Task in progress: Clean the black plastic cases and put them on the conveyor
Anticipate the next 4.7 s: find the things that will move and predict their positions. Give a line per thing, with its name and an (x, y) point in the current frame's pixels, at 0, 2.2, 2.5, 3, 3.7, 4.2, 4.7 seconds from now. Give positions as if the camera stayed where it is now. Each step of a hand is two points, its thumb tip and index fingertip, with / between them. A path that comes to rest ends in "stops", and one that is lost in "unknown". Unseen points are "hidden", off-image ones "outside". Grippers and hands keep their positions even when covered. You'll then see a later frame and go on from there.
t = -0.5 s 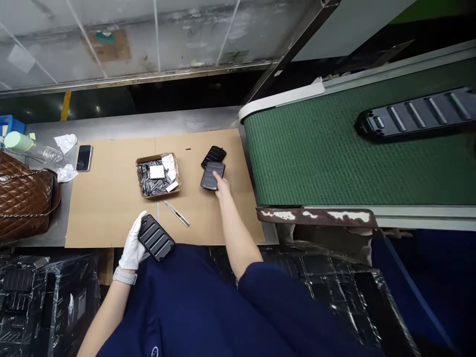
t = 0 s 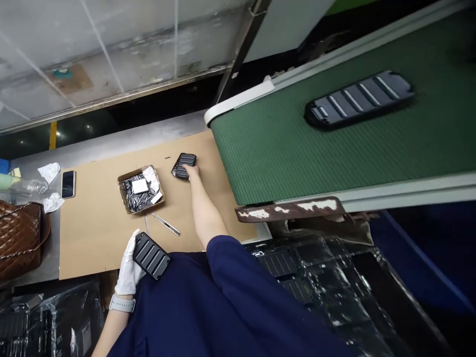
black ribbed plastic case: (151, 256) (126, 291) (116, 298) (107, 268) (84, 278) (73, 277) (67, 271)
left hand: (136, 239)/(138, 231) (102, 285)/(102, 275) (101, 288)/(95, 277) (112, 271)/(98, 244) (84, 266)/(97, 251) (60, 276)/(76, 258) (56, 272)/(69, 252)
right hand: (187, 162)/(190, 162) (164, 156)/(166, 153) (159, 159)/(160, 157) (123, 228)/(123, 227) (77, 276)/(80, 273) (72, 307)/(95, 241) (73, 277)/(86, 236)

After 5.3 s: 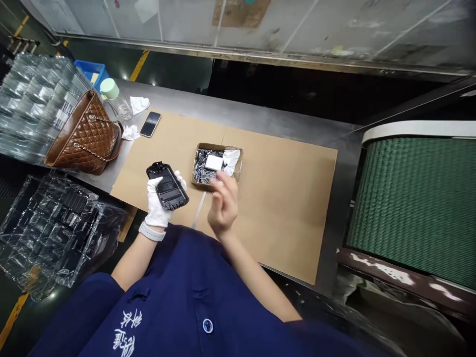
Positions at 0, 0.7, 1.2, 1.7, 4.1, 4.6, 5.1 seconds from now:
black ribbed plastic case: (167, 186) (165, 192) (176, 203) (178, 204) hidden hidden (179, 204)
silver utility knife: (219, 209) (214, 206) (199, 196) (195, 198) (173, 200) (171, 196) (206, 192)
left hand: (162, 177)/(174, 170) (147, 175)/(166, 168) (156, 196)/(187, 179) (155, 195)/(191, 184) unknown
right hand: (208, 190)/(201, 177) (211, 199)/(206, 195) (186, 202)/(180, 178) (187, 202)/(176, 180) (177, 207)/(163, 183) (175, 203)/(162, 180) (180, 192)/(177, 194)

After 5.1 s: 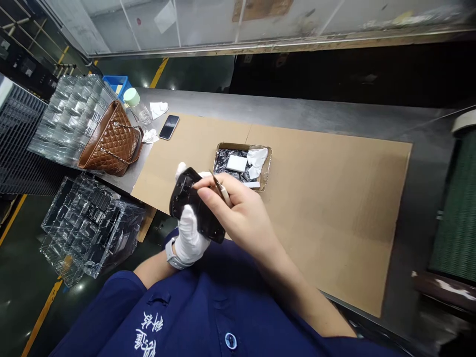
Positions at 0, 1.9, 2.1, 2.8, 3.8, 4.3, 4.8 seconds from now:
black ribbed plastic case: (195, 204) hidden hidden (205, 255) (193, 251) (195, 257) (195, 255)
silver utility knife: (222, 190) (219, 205) stops
white sponge block: (237, 164) (203, 240) (207, 239) (231, 239) (228, 237) (211, 237) (217, 234)
right hand: (195, 190)/(192, 192) (215, 253)/(193, 243) (218, 252)/(196, 242) (230, 254)/(220, 232) (228, 252)/(225, 240) (215, 254)/(208, 249) (223, 247)/(216, 243)

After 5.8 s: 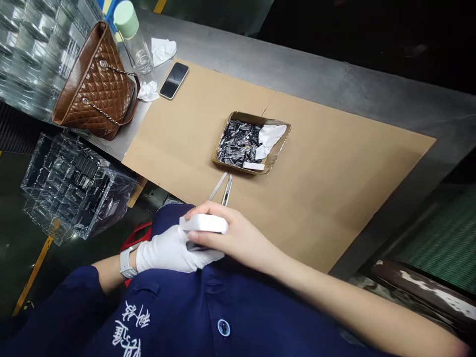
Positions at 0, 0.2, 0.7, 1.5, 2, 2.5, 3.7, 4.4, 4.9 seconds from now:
black ribbed plastic case: (198, 246) (207, 241) (207, 243) (187, 177) (180, 174) (173, 173) (126, 221) (112, 230) (114, 213)
white sponge block: (205, 224) (206, 211) (221, 198) (216, 174) (202, 162) (244, 131) stops
orange air blow gun: hidden hidden hidden hidden hidden (261, 297) (159, 262) (136, 236) (132, 231)
left hand: (221, 250)/(223, 228) (221, 250)/(219, 250) (221, 256)/(226, 249) (175, 166)/(186, 165) (172, 159)/(184, 159) (186, 148)/(198, 162) (117, 215)/(122, 211) (108, 221)/(117, 218) (107, 210)/(109, 205)
right hand: (185, 235)/(187, 222) (202, 208)/(192, 201) (233, 193)/(213, 183) (202, 190)/(209, 180) (202, 160)/(207, 154) (285, 240)/(300, 247) (154, 259)/(166, 258) (133, 230)/(147, 238) (130, 228)/(142, 237)

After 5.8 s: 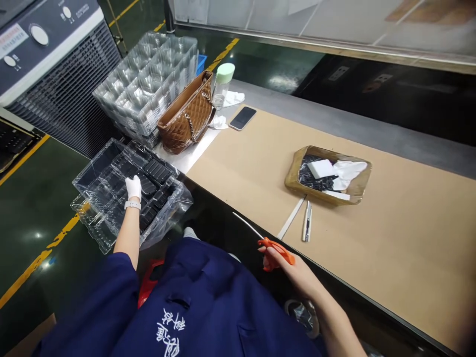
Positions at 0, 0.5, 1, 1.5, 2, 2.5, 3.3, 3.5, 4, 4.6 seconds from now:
orange air blow gun: (274, 251) outside outside outside hidden hidden hidden hidden hidden hidden
black ribbed plastic case: hidden hidden outside outside outside (475, 211) (424, 201) (404, 185) (372, 189) (370, 192)
white wiping cloth: (348, 174) (348, 174) (348, 174) (348, 174) (348, 174) (348, 174) (348, 174) (348, 174) (357, 173) (377, 170)
left hand: (133, 173)/(129, 172) (151, 186)/(146, 184) (198, 176)/(198, 155) (340, 195)/(323, 176) (405, 230)/(378, 216) outside outside outside (457, 175)/(422, 181) (435, 172)/(391, 182)
right hand: (265, 246)/(259, 252) (419, 341)/(420, 342) outside outside unknown

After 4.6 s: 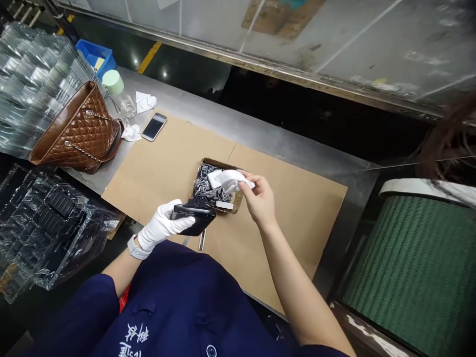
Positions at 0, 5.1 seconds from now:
black ribbed plastic case: (193, 218) (148, 224)
white wiping cloth: (234, 179) (162, 215)
left hand: (195, 217)/(183, 220) (147, 235)/(153, 232)
right hand: (240, 182)/(243, 184) (151, 224)/(148, 223)

